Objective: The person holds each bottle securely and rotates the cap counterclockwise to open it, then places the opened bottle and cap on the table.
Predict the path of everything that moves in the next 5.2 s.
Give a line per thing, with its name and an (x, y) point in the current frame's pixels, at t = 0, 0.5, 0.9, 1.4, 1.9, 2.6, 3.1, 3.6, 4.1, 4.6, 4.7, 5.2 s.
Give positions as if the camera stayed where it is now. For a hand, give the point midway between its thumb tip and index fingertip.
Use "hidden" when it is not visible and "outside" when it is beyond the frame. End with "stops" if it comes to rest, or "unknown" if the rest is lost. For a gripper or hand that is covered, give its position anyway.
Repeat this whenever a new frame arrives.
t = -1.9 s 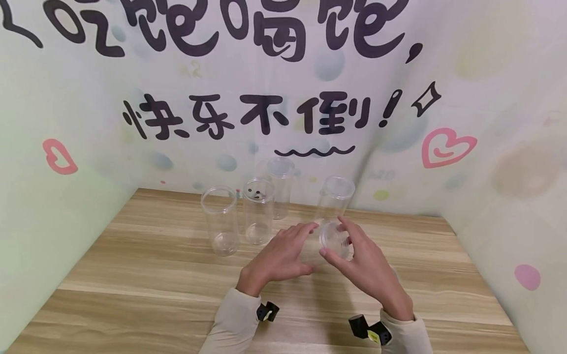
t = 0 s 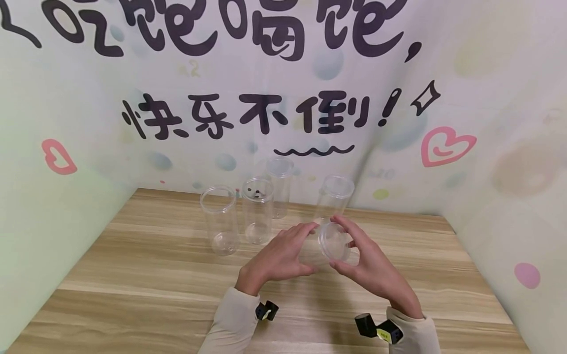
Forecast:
clear plastic bottle: (310, 250) (310, 250) (311, 250) (311, 250) (311, 250) (310, 250) (308, 248) (308, 245) (308, 241) (301, 235) (300, 234) (292, 226)
clear round screw cap: (334, 241) (334, 240) (334, 240) (334, 240) (336, 241) (338, 244) (337, 242) (339, 239) (344, 239) (349, 235) (350, 234) (354, 230)
left hand: (317, 248) (317, 247) (317, 248) (317, 247) (317, 248) (317, 249) (316, 247) (315, 243) (316, 239) (308, 231) (306, 229) (295, 219)
right hand: (330, 239) (331, 239) (333, 240) (328, 235) (331, 236) (330, 237) (331, 235) (335, 235) (338, 234) (342, 231) (342, 231) (350, 229)

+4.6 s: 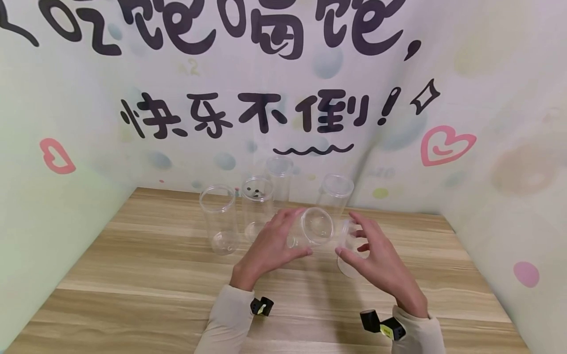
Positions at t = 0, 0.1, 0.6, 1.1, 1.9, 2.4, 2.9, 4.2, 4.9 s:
clear plastic bottle: (300, 234) (299, 233) (292, 225) (288, 221) (283, 217) stops
clear round screw cap: (348, 234) (349, 233) (354, 229) (358, 228) (366, 229) (368, 231) (369, 232) (369, 237) (365, 244)
left hand: (307, 230) (305, 228) (294, 218) (288, 214) (282, 210) (280, 208) stops
right hand: (341, 230) (342, 230) (349, 228) (355, 226) (363, 227) (364, 229) (366, 231) (367, 236) (367, 238)

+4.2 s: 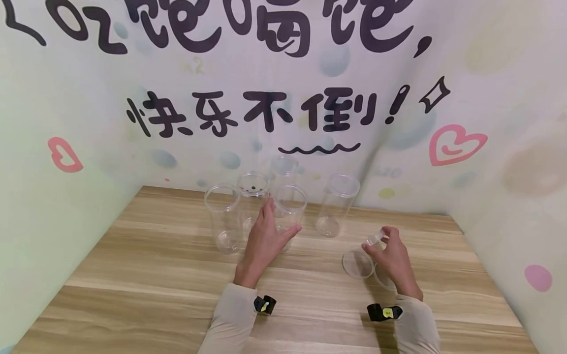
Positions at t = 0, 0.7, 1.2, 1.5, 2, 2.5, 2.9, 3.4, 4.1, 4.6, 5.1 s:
left hand: (284, 210) (282, 211) (279, 210) (279, 212) (279, 212) (275, 232) (289, 264) (315, 230) (333, 208) (332, 205) (337, 201)

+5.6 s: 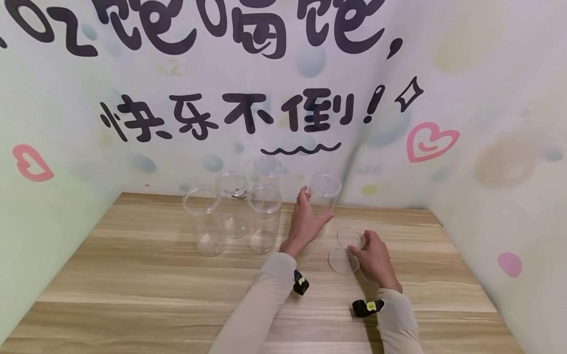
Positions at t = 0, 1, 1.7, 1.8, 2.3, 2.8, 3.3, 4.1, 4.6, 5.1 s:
clear plastic bottle: (321, 204) (318, 213) (315, 223) (315, 224) (312, 228) (311, 231) (311, 233) (312, 237) (310, 238) (308, 239)
clear round screw cap: (325, 185) (324, 192) (322, 203) (322, 204) (322, 209) (323, 212) (328, 215) (334, 221) (333, 222) (329, 224)
left hand: (318, 199) (316, 207) (317, 219) (317, 219) (314, 223) (315, 226) (317, 226) (321, 231) (319, 234) (317, 236)
right hand: (357, 240) (357, 238) (357, 217) (357, 217) (351, 214) (337, 214) (329, 216) (330, 219) (328, 219) (324, 222)

